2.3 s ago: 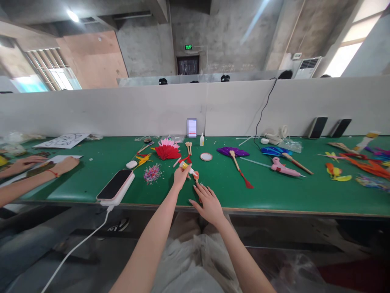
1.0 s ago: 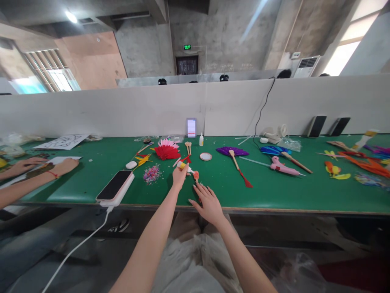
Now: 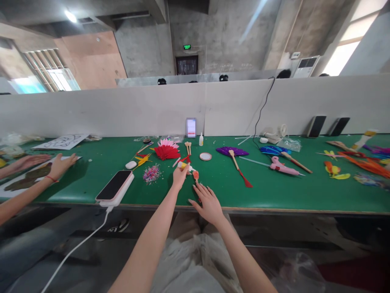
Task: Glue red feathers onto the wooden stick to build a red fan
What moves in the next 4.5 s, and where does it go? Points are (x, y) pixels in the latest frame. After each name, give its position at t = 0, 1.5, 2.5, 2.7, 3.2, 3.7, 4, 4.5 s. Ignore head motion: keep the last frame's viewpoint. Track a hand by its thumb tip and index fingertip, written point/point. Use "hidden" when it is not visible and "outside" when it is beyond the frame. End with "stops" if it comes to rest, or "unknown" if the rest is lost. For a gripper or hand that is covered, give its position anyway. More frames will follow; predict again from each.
white glue bottle with yellow label: (186, 168) (186, 169) (187, 167) (187, 168) (183, 163) (188, 165) (200, 157) (203, 151)
wooden stick with orange head and red tassel: (197, 181) (197, 181) (201, 185) (202, 195) (202, 189) stops
left hand: (190, 165)/(189, 171) (190, 166)/(188, 172) (183, 163)/(187, 166) (183, 163)/(188, 169) (180, 164)/(183, 162) (183, 163)/(190, 171) (185, 163)/(187, 171) (195, 152)/(195, 156)
right hand: (191, 201)/(193, 187) (191, 201)/(193, 187) (195, 186)/(199, 173) (190, 178)/(196, 167) (198, 171)/(201, 162) (187, 165)/(186, 163) (206, 151)/(196, 154) (209, 145)/(198, 149)

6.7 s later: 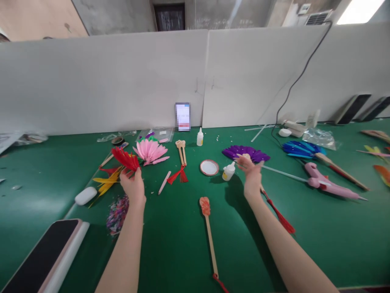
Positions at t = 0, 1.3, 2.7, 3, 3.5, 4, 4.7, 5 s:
bunch of red feathers: (126, 160) (197, 170) (180, 170) (144, 164) (146, 160) (164, 162) (178, 164) (164, 162)
left hand: (140, 169)/(130, 167) (204, 186)/(202, 188) (192, 175)/(196, 184) (163, 166)/(169, 174) (153, 164)/(163, 173) (169, 166)/(174, 172) (182, 173)/(183, 167) (172, 168)/(176, 168)

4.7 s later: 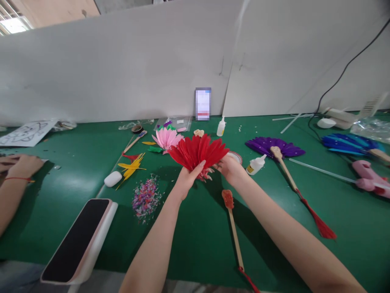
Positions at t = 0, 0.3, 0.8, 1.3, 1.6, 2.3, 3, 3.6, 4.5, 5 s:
bunch of red feathers: (198, 154) (184, 151) (193, 152) (193, 153) (189, 152) (201, 149) (199, 150) (203, 153) (199, 152) (201, 151)
left hand: (205, 163)/(205, 157) (195, 157)/(197, 157) (197, 158)/(197, 154) (197, 159)/(199, 156) (192, 159)/(193, 155) (189, 156)/(191, 163) (198, 163)/(193, 167) (196, 161)/(195, 173) (192, 158)/(193, 171) (183, 156)/(185, 162)
right hand: (215, 154)/(215, 154) (215, 148)/(214, 148) (212, 148)/(211, 160) (209, 153)/(212, 168) (206, 158)/(205, 168) (216, 150)/(218, 166) (214, 153)/(216, 168) (214, 152)/(215, 167) (212, 154)/(211, 166) (217, 151)/(218, 167)

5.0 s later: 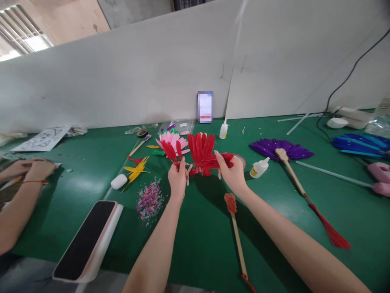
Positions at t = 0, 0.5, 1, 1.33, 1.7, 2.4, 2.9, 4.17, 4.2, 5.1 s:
bunch of red feathers: (202, 154) (202, 154) (196, 163) (195, 166) (193, 164) (186, 164) (196, 164) (199, 164) (198, 164) (205, 163)
left hand: (184, 159)/(187, 166) (192, 164)/(192, 173) (197, 164)/(197, 161) (199, 170)/(201, 165) (197, 168)/(198, 166) (190, 162)/(191, 169) (175, 157)/(180, 165) (206, 172)/(206, 176) (205, 171)/(205, 176) (205, 171)/(199, 181)
right hand: (218, 154)/(219, 170) (217, 154)/(221, 171) (209, 159)/(212, 175) (205, 164)/(210, 176) (203, 167)/(206, 174) (199, 178)/(197, 180) (215, 157)/(213, 164) (203, 164)/(210, 177) (204, 163)/(209, 176) (204, 164)/(202, 164)

